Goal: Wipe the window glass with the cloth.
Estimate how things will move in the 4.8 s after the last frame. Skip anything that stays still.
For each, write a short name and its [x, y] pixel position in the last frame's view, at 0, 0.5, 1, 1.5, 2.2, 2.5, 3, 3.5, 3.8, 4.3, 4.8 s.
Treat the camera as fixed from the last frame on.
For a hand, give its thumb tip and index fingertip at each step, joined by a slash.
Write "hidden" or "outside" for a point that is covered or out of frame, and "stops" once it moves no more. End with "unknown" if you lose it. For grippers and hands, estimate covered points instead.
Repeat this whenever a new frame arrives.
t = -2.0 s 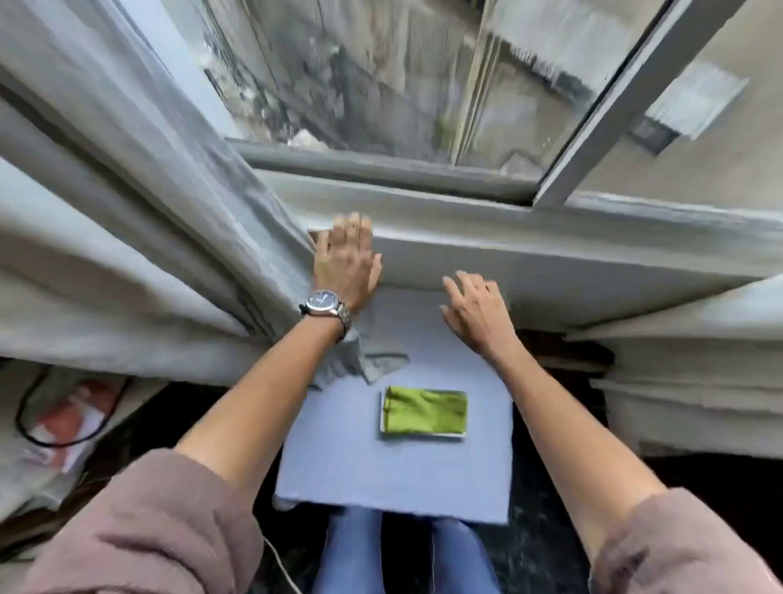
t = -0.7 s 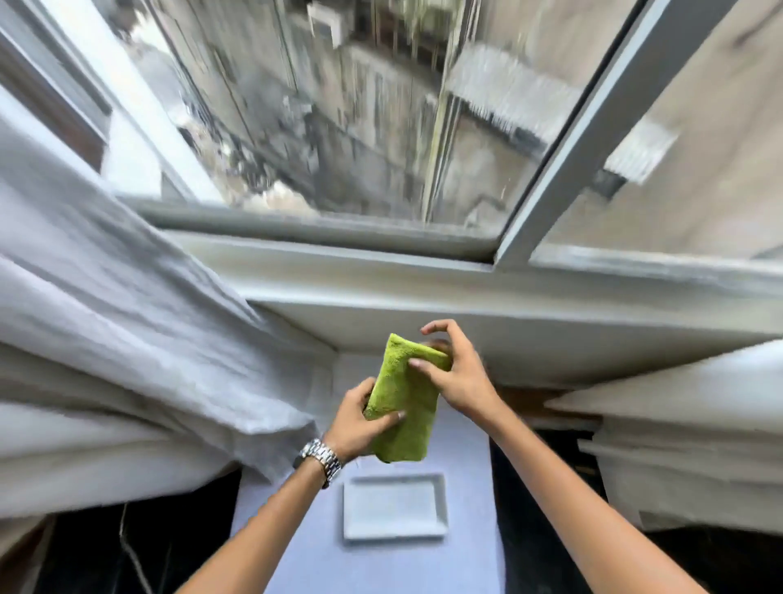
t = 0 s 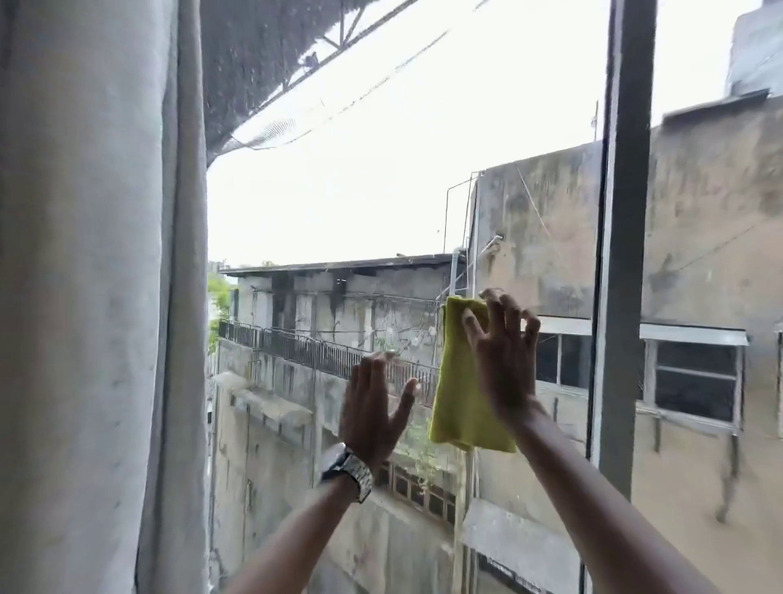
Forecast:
lime green folded cloth: [475, 375] [448, 324] [384, 390] [418, 328] [380, 377] [337, 313] [402, 461] [362, 378] [432, 487] [426, 314] [445, 477]
left hand: [412, 380]/[393, 357] [290, 332]/[285, 298] [287, 335]/[283, 302] [287, 334]/[283, 301] [286, 335]/[275, 300] [283, 334]/[273, 300] [283, 335]/[272, 301] [281, 335]/[272, 301] [284, 336]/[273, 302] [316, 339]/[303, 303] [317, 338]/[302, 303]
right hand: [483, 344]/[474, 314] [407, 305]/[436, 266] [343, 403]/[360, 345] [379, 314]/[410, 267] [350, 402]/[351, 341] [288, 318]/[310, 265] [362, 483]/[378, 421] [310, 387]/[337, 329] [389, 495]/[413, 434] [374, 301]/[415, 249] [407, 478]/[433, 420]

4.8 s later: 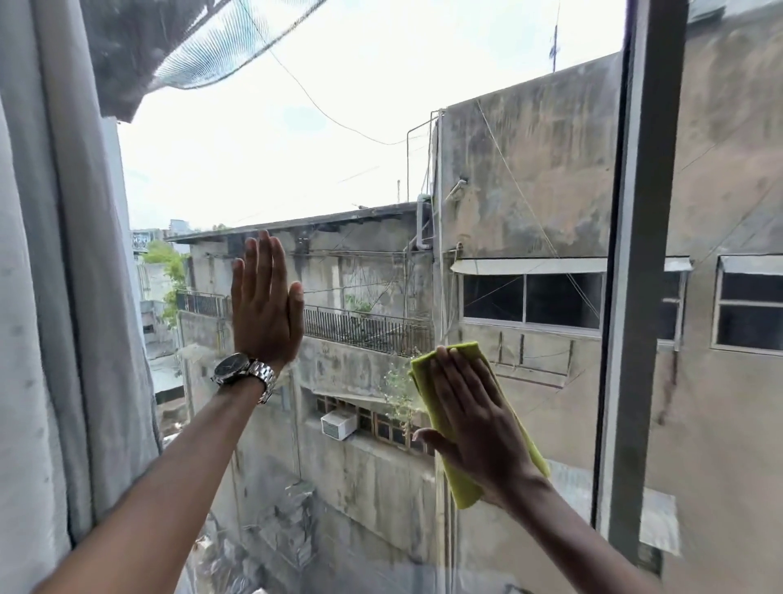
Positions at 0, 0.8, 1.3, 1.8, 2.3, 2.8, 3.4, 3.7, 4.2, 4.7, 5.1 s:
lime green folded cloth: [476, 423] [488, 439] [455, 237] [491, 363] [433, 467] [327, 260] [512, 303] [375, 243] [515, 286] [365, 295] [406, 378]
left hand: [291, 283]/[268, 241] [301, 288]/[260, 239] [283, 289]/[246, 245] [283, 290]/[246, 247] [275, 289]/[247, 246] [265, 290]/[243, 250] [266, 289]/[245, 251] [264, 293]/[244, 252] [264, 291]/[243, 253] [263, 292]/[244, 252] [276, 299]/[249, 262]
right hand: [415, 427]/[437, 362] [428, 451]/[441, 386] [416, 211]/[440, 165] [452, 353]/[453, 305] [381, 484]/[376, 424] [286, 233]/[297, 187] [471, 287]/[470, 237] [328, 228]/[328, 177] [467, 276]/[461, 227] [317, 295]/[316, 243] [378, 339]/[368, 299]

